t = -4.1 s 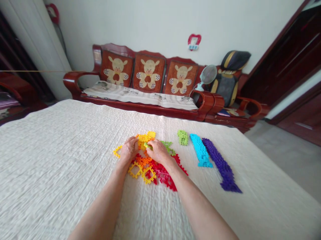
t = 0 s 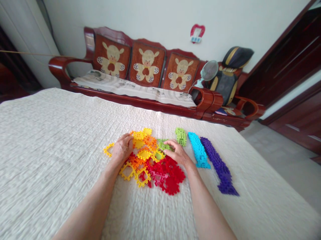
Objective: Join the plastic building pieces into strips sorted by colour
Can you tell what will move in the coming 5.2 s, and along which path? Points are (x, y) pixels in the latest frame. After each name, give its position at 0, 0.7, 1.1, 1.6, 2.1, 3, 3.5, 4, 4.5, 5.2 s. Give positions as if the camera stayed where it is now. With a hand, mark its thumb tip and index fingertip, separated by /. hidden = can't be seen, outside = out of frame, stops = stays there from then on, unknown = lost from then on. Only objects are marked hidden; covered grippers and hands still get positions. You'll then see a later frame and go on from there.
green lattice piece: (164, 146) (182, 150) (181, 148) (183, 143) (184, 142) (183, 143) (183, 143) (183, 143) (183, 143) hidden
green triangle piece: (164, 142) (164, 142) (164, 142) (164, 142) (164, 142) (164, 142) (164, 142) (159, 140) (176, 149) (176, 161)
bunch of red pieces: (169, 174) (169, 174) (169, 174) (169, 174) (169, 174) (160, 175) (156, 178) stops
left hand: (131, 140)/(135, 141) (131, 140)/(135, 140) (131, 140)/(135, 140) (132, 140)/(135, 139) (131, 140)/(134, 140) (128, 137)/(131, 135) stops
right hand: (166, 150)/(165, 145) (186, 151)/(182, 145) (177, 150)/(184, 145) (180, 144)/(186, 138) (180, 144)/(186, 137) (167, 160)/(167, 150) (165, 150)/(160, 146) (161, 141)/(158, 140) (178, 149)/(174, 149) (181, 165)/(176, 157)

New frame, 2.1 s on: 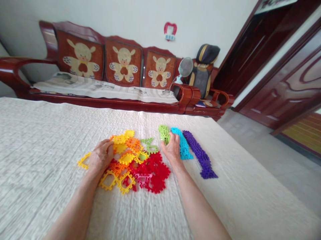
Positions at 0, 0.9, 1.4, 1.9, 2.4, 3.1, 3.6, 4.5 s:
green triangle piece: (147, 141) (147, 141) (147, 141) (143, 140) (159, 147) (161, 158) (162, 151) (165, 140)
bunch of red pieces: (154, 173) (146, 176) (140, 180) stops
left hand: (111, 146)/(115, 145) (106, 143)/(110, 141) (107, 142)/(111, 141) stops
right hand: (163, 141)/(168, 133) (151, 160)/(150, 149) (148, 150)/(142, 146) (144, 141)/(142, 141) (161, 146)/(157, 147) (166, 161)/(161, 154) (159, 155)/(162, 147) (162, 144)/(167, 134)

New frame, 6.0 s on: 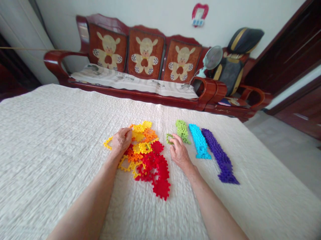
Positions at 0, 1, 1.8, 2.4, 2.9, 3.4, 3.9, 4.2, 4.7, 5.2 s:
green square frame piece: (170, 139) (178, 146) (183, 138) (183, 140) (183, 140) (183, 140) (182, 139) (172, 144) stops
light blue triangle piece: (204, 155) (204, 155) (204, 155) (205, 163) (201, 162) (201, 151) (203, 165) (203, 165) (201, 165) (204, 155)
right hand: (172, 145)/(168, 142) (174, 149)/(178, 139) (179, 139)/(186, 132) (206, 171)/(204, 162) (208, 167)/(199, 161) (198, 150)/(196, 146) (179, 140)/(185, 133) (171, 144)/(176, 136) (204, 173)/(198, 162) (212, 161)/(202, 155)

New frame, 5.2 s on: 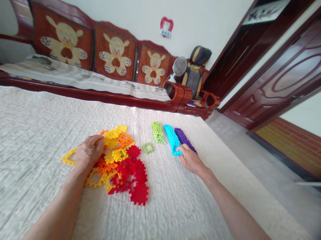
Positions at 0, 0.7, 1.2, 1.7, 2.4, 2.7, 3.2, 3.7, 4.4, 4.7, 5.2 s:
light blue triangle piece: (177, 152) (179, 157) (179, 162) (177, 154) (177, 158) (179, 165) (178, 155) (177, 154) (181, 155) stops
left hand: (101, 140)/(104, 139) (100, 141)/(104, 139) (101, 140)/(103, 139) (101, 141)/(104, 139) (101, 140)/(104, 139) (101, 140)/(104, 139) (101, 140)/(104, 139) (101, 140)/(104, 139) (101, 140)/(106, 139) (103, 139)/(107, 137) (119, 151)/(123, 145)
right hand: (184, 156)/(176, 152) (180, 162)/(176, 156) (186, 166)/(175, 159) (182, 155)/(175, 155) (182, 163)/(175, 160) (187, 168)/(177, 166) (183, 154)/(176, 157) (183, 159)/(175, 156) (139, 154)/(134, 149) (132, 166)/(129, 158) (133, 164)/(131, 162)

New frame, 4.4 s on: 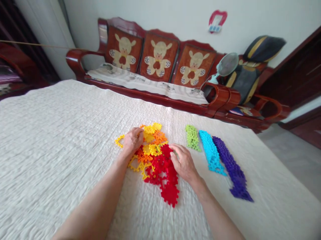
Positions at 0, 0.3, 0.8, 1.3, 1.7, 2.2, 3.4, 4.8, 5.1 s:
solid green square piece: hidden hidden hidden hidden hidden (165, 146) (182, 158) (194, 153) (186, 156)
left hand: (140, 133)/(144, 132) (143, 132)/(146, 131) (154, 146)/(158, 141) (144, 141)/(153, 137) stops
right hand: (173, 154)/(168, 148) (165, 164)/(163, 155) (166, 162)/(164, 159) (170, 158)/(165, 152) (165, 155)/(163, 146) (167, 155)/(166, 143) (198, 152)/(195, 149) (194, 154)/(190, 148) (189, 162)/(182, 153)

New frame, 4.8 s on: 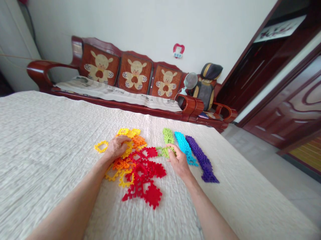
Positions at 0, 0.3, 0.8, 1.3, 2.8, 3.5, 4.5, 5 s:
green square frame piece: (160, 151) (160, 151) (160, 151) (160, 151) (161, 155) (170, 145) stops
solid green square piece: (170, 151) (163, 154) (162, 167) (170, 141) (169, 142) hidden hidden hidden
right hand: (169, 150)/(166, 146) (166, 159)/(159, 152) (162, 171)/(156, 162) (168, 144)/(171, 140) (161, 158)/(155, 147) (170, 149)/(168, 138) (171, 161)/(163, 152) (171, 161)/(166, 151)

